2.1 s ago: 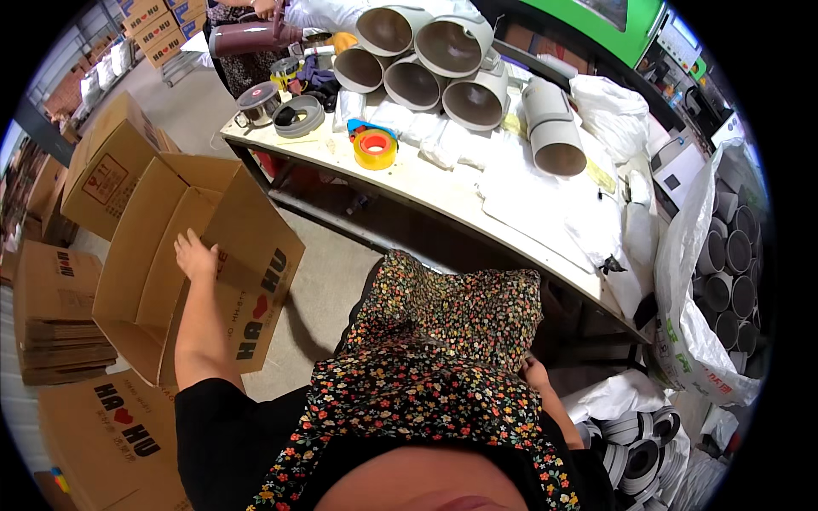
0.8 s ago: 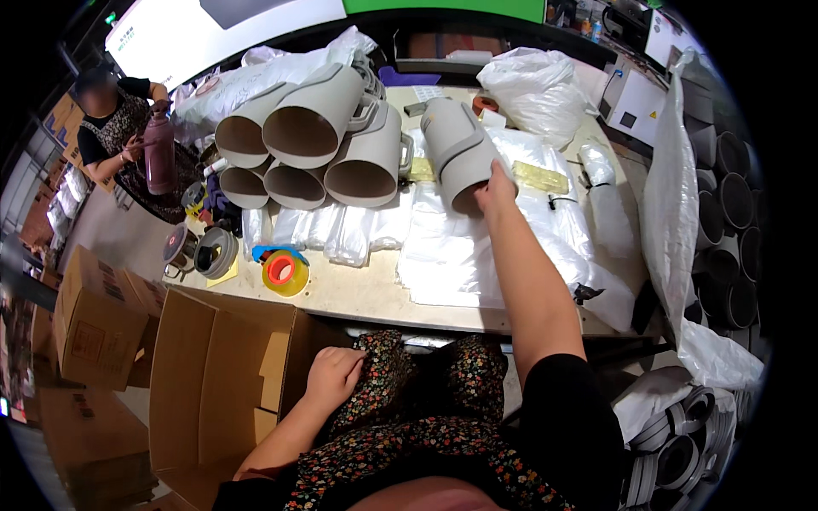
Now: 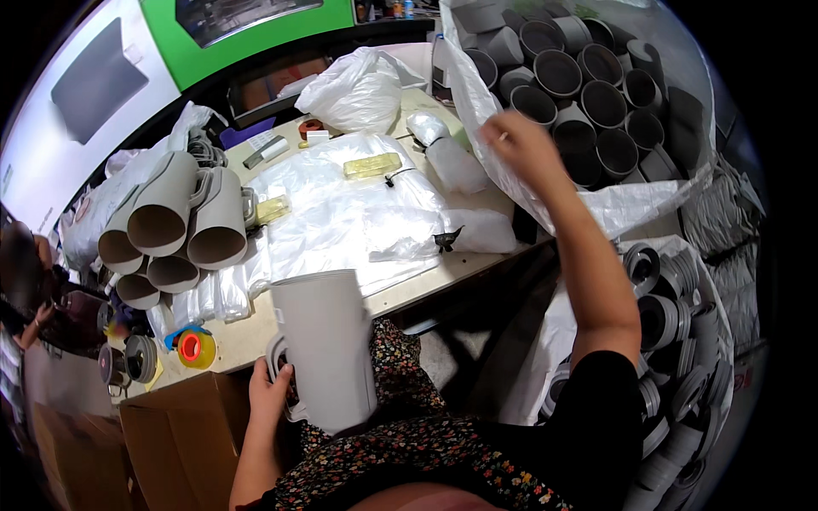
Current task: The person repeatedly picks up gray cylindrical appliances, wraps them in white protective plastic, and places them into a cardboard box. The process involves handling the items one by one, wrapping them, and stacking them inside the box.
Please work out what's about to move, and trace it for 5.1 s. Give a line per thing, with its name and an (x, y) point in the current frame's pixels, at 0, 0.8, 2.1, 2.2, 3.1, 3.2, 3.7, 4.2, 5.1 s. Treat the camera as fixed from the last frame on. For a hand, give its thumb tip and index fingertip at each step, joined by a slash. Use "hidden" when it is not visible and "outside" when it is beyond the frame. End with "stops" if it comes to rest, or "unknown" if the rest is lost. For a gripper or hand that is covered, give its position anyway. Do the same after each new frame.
gray thermos shell with handle: (323, 347) (293, 332) (390, 364) (396, 370) (391, 374) (387, 375) (378, 366) (387, 357) (378, 380)
round gray threaded base: hidden hidden (511, 293) (486, 270) (442, 306) (440, 308) (403, 289) (415, 278) (434, 321)
left hand: (288, 369)/(283, 368) (246, 364)/(259, 363) (331, 417)/(324, 384) (343, 415)/(335, 382) (345, 400)/(339, 373) (343, 403)/(339, 379) (321, 378)/(324, 359) (351, 430)/(362, 410) (337, 400)/(329, 357)
right hand: (481, 139)/(484, 137) (396, 420)/(392, 381) (498, 331)/(511, 297) (480, 322)/(488, 278) (450, 353)/(438, 316) (451, 360)/(435, 319) (435, 311)/(410, 290) (451, 259)/(427, 289) (341, 262)/(342, 268)

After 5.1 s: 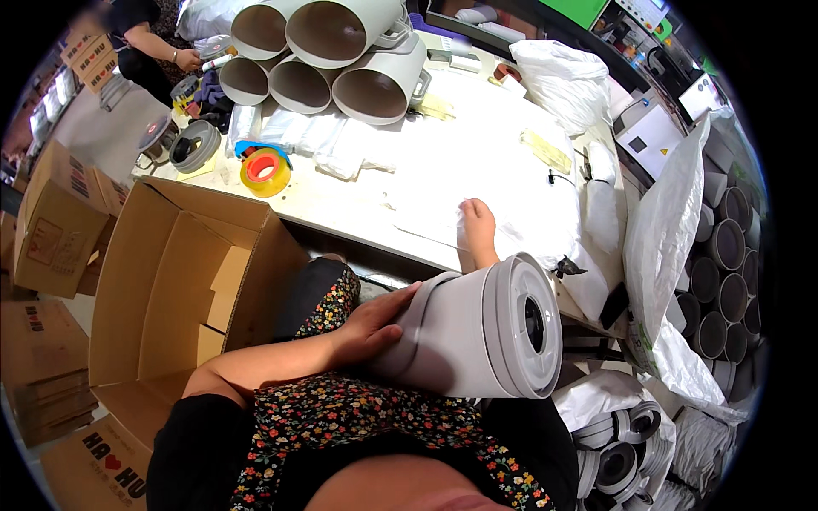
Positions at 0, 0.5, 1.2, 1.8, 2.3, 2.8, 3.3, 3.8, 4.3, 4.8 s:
open cardboard box: (185, 294) (185, 294) (185, 294) (185, 294) (163, 315) (208, 286) stops
gray thermos shell with handle: (435, 335) (432, 342) (432, 342) (370, 258) (234, 353) (261, 389) hidden hidden hidden hidden
gray thermos shell with handle: (339, 28) (339, 28) (339, 28) (339, 28) (339, 28) (339, 28) (339, 28) (376, 25) (389, 287) (375, 276)
gray cup-shaped cap: hidden (360, 350) (329, 353) (302, 356) (220, 411) hidden hidden hidden hidden hidden
round gray threaded base: (524, 326) (526, 340) (526, 340) (411, 169) hidden hidden hidden hidden hidden hidden
translucent plastic bag: (460, 204) (460, 217) (479, 275) (397, 250) (237, 354) (251, 396) hidden hidden hidden hidden
left hand: (401, 332)/(414, 282) (465, 227)/(462, 216) (392, 254)/(394, 248) (338, 267)/(322, 232) (211, 348)/(208, 340) (268, 368)/(267, 365) (334, 87)/(329, 74) (306, 20)/(307, 27) (408, 225)/(420, 202) (345, 282)/(339, 264)
right hand: (466, 201)/(460, 207) (472, 232)/(475, 230) (530, 366)/(545, 336) (351, 367)/(338, 342) (274, 293)/(277, 275) (338, 294)/(334, 281) (417, 308)/(420, 306) (419, 309)/(423, 311) (603, 298)/(616, 285) (667, 318)/(681, 299)

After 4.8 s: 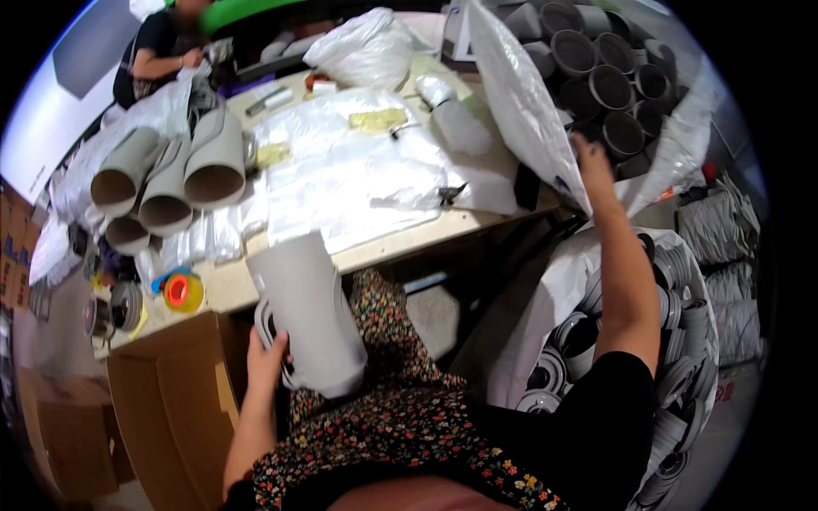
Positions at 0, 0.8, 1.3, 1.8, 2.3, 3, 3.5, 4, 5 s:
gray thermos shell with handle: (307, 313) (367, 307) (364, 302) (401, 319) (380, 325) (374, 323) (388, 316) (395, 319) (397, 325)
round gray threaded base: hidden hidden (615, 349) (566, 279) (445, 273) (421, 256) (424, 254) (453, 254) (465, 278)
left hand: (283, 333)/(273, 322) (317, 331)/(314, 299) (316, 320)/(311, 295) (332, 354)/(335, 308) (335, 358)/(340, 306) (342, 347)/(337, 308) (336, 335)/(338, 304) (345, 325)/(349, 299) (372, 368)/(362, 348)
right hand: (575, 163)/(575, 137) (478, 342)/(477, 333) (606, 340)/(620, 327) (616, 282)/(602, 266) (475, 339)/(465, 272) (442, 308)/(437, 260) (461, 271)/(429, 206) (417, 178)/(398, 196) (508, 105)/(447, 122)

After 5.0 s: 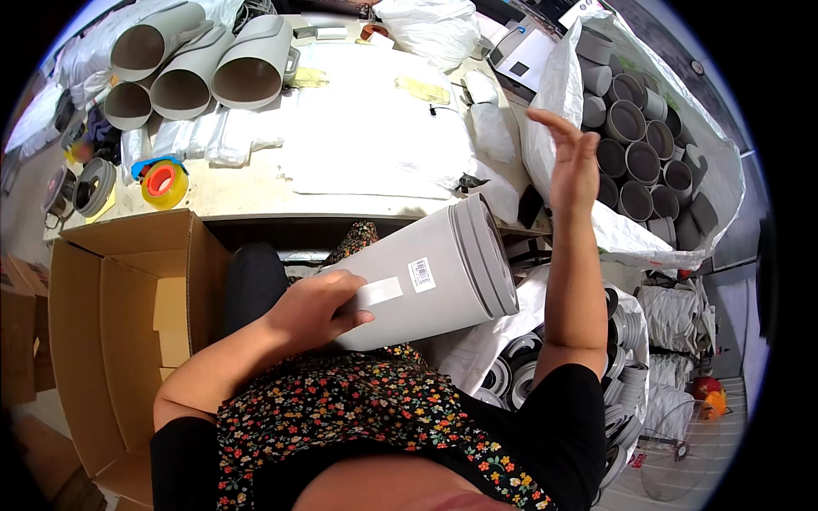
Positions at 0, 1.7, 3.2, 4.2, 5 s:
gray thermos shell with handle: (403, 281) (369, 258) (372, 285) (366, 231) (148, 344)
gray cup-shaped cap: hidden hidden (301, 316) hidden (146, 459)
round gray threaded base: (486, 255) (425, 183) (464, 250) (415, 170) (141, 243)
translucent plastic bag: hidden hidden (365, 169) (368, 218) (148, 363)
left hand: (368, 318)/(361, 294) (331, 239)/(325, 235) (339, 234)/(347, 218) (275, 272)/(275, 271) (114, 370)/(104, 356)
right hand: (589, 134)/(526, 119) (446, 202)/(435, 177) (384, 156)/(377, 165) (416, 297)/(416, 280) (334, 269)/(327, 265)

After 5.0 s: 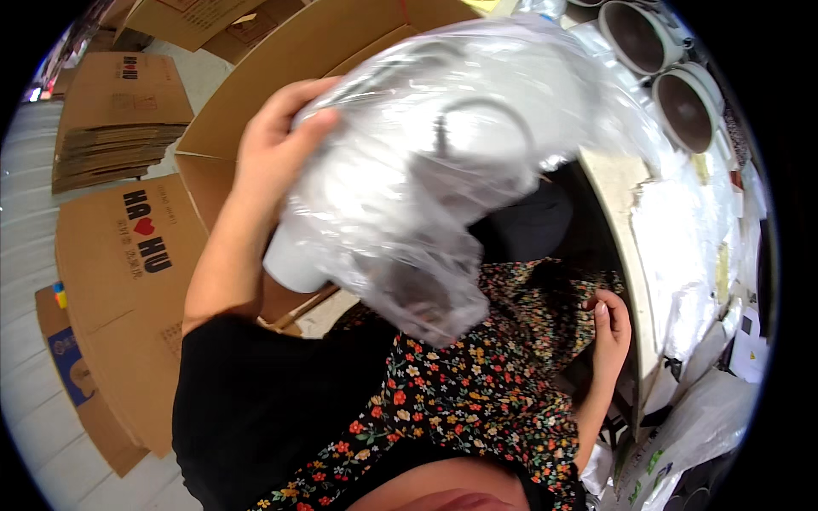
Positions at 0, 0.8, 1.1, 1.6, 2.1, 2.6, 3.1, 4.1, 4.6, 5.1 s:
open cardboard box: (275, 128) (275, 128) (275, 128) (389, 140) (440, 125) (421, 99) stops
gray thermos shell with handle: (435, 147) (326, 200) (342, 200) (342, 200) (342, 200) hidden hidden hidden hidden hidden
gray thermos shell with handle: (690, 106) (690, 106) (690, 106) (690, 106) (690, 106) (708, 104) (654, 238) (618, 265) (639, 221) (627, 269)
gray cup-shaped cap: (297, 259) (287, 212) (307, 205) stops
gray cup-shaped cap: hidden hidden hidden hidden hidden hidden hidden hidden (599, 381) (520, 302)
translucent plastic bag: (435, 172) (325, 200) (347, 202) stops
left hand: (355, 114)/(354, 88) (347, 217)/(350, 207) (261, 179)/(245, 153) (211, 199)/(210, 195) (276, 125)/(259, 95) (708, 123)/(700, 123) (701, 129)/(689, 126) (586, 212)/(588, 183) (607, 157)/(605, 170) (621, 214)/(631, 194)
right hand: (596, 305)/(594, 293) (590, 364)/(591, 356) (579, 274)/(585, 248) (535, 206)/(535, 205) (543, 231)/(546, 214) (544, 258)/(547, 248) (646, 359)/(650, 354) unknown

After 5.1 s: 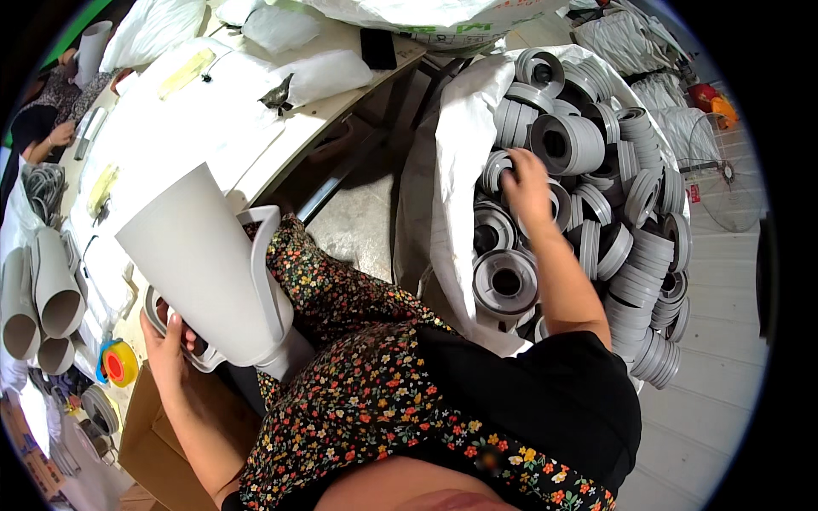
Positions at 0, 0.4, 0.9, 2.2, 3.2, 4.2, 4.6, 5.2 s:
gray thermos shell with handle: (211, 271) (221, 262) (273, 272) (266, 302) (257, 286) (264, 307) (255, 289) (292, 279)
gray cup-shaped cap: (290, 356) (281, 359) hidden hidden hidden (267, 391) hidden hidden
round gray threaded base: (547, 207) (547, 221) (248, 182) (225, 218) (200, 220) (218, 264) (164, 273) (309, 183)
left hand: (174, 313)/(160, 298) (195, 307)/(178, 288) (274, 338)/(240, 288) (270, 336)/(233, 291) (264, 341)/(229, 291) (249, 337)/(241, 319) (270, 342)/(247, 314) (293, 333)/(278, 314)
right hand: (505, 176)/(510, 154) (556, 203)/(561, 186) (342, 202)/(316, 145) (341, 214)/(303, 138) (317, 235)/(276, 166) (343, 227)/(298, 176) (271, 207)/(231, 152) (204, 68)/(210, 106)

